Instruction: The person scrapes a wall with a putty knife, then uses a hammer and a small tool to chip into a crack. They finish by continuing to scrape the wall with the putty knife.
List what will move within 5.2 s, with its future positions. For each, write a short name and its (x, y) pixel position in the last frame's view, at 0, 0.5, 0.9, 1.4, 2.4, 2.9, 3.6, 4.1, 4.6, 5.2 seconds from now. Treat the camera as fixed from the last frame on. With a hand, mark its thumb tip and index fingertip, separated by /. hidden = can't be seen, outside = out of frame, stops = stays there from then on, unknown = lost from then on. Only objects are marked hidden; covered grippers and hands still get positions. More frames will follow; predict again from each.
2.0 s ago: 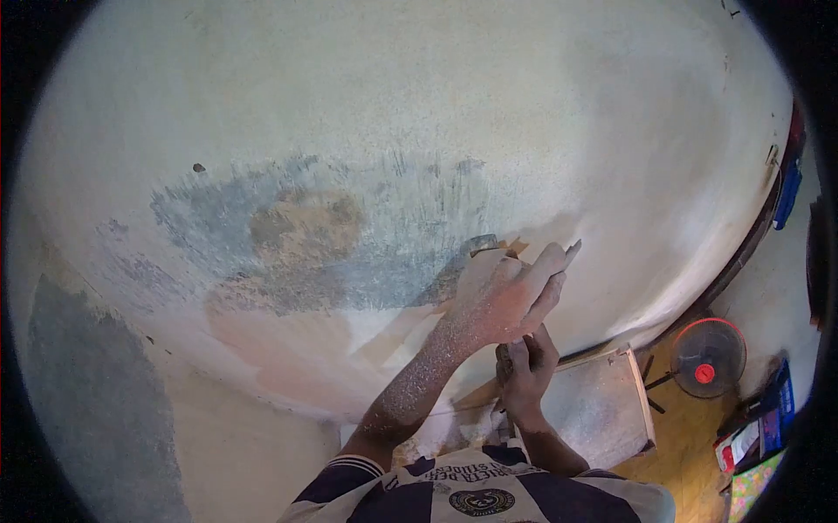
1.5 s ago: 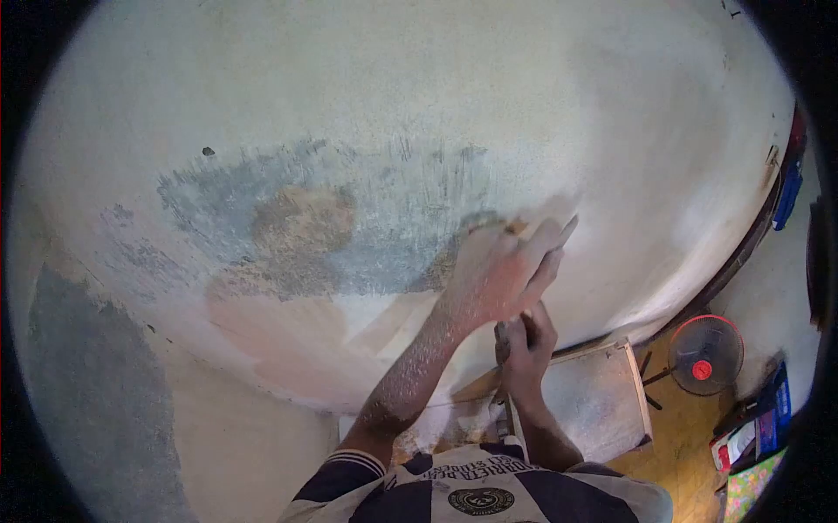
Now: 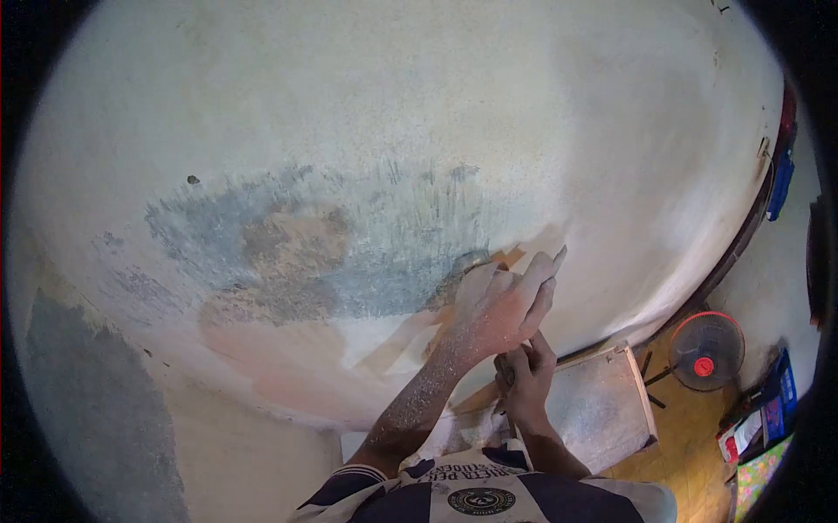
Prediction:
metal putty knife: (474, 263) (477, 237) (480, 243) (481, 195) (483, 193) (483, 211) (485, 191) (481, 247) (478, 221) (481, 216)
left hand: (546, 286)/(546, 260) (560, 267)/(555, 243) (552, 276)/(546, 254) (568, 234)/(570, 188) (564, 230)/(562, 195) (561, 238)/(555, 213) (570, 229)/(559, 207) (563, 270)/(557, 250) (553, 249)/(555, 217) (555, 255)/(547, 241)
right hand: (512, 338)/(506, 324) (514, 328)/(508, 317) (512, 335)/(506, 323) (519, 302)/(514, 279) (523, 302)/(517, 277) (521, 308)/(515, 284) (524, 302)/(519, 275) (523, 337)/(517, 320) (511, 314)/(504, 305) (506, 317)/(500, 307)

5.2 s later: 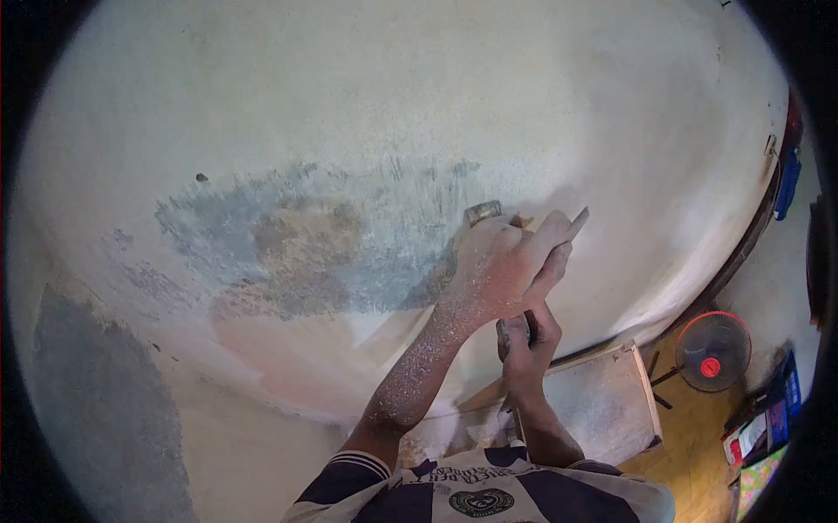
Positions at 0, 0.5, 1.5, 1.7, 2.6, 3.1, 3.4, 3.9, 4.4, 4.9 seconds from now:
metal putty knife: (483, 212) (483, 228) (481, 226) (480, 244) (484, 209) (479, 238) (477, 238) (478, 216) (476, 239) (480, 216)
left hand: (557, 251)/(549, 237) (554, 264)/(548, 250) (552, 268)/(551, 243) (548, 267)/(550, 242) (559, 244)/(553, 226) (553, 262)/(548, 243) (556, 256)/(553, 237) (552, 250)/(549, 229) (552, 263)/(547, 250) (555, 248)/(552, 227)

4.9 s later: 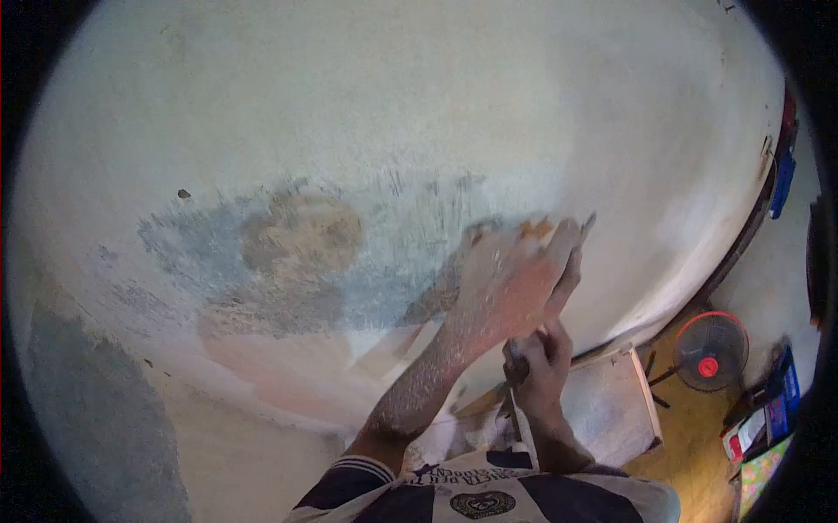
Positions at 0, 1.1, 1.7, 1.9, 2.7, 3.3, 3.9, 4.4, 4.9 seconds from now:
metal putty knife: (483, 230) (492, 210) (491, 210) (487, 229) (485, 226) (494, 209) (486, 210) (485, 219) (488, 196)
left hand: (563, 264)/(559, 241) (573, 252)/(565, 230) (578, 245)/(570, 222) (574, 246)/(566, 229) (568, 259)/(563, 237) (575, 255)/(576, 233) (577, 248)/(568, 225) (572, 246)/(564, 227) (580, 229)/(572, 210)
right hand: (522, 333)/(516, 311) (531, 319)/(527, 292) (539, 311)/(527, 292) (536, 327)/(525, 305) (530, 329)/(520, 305) (534, 321)/(522, 303) (531, 322)/(523, 296) (536, 314)/(523, 296) (537, 315)/(527, 284)

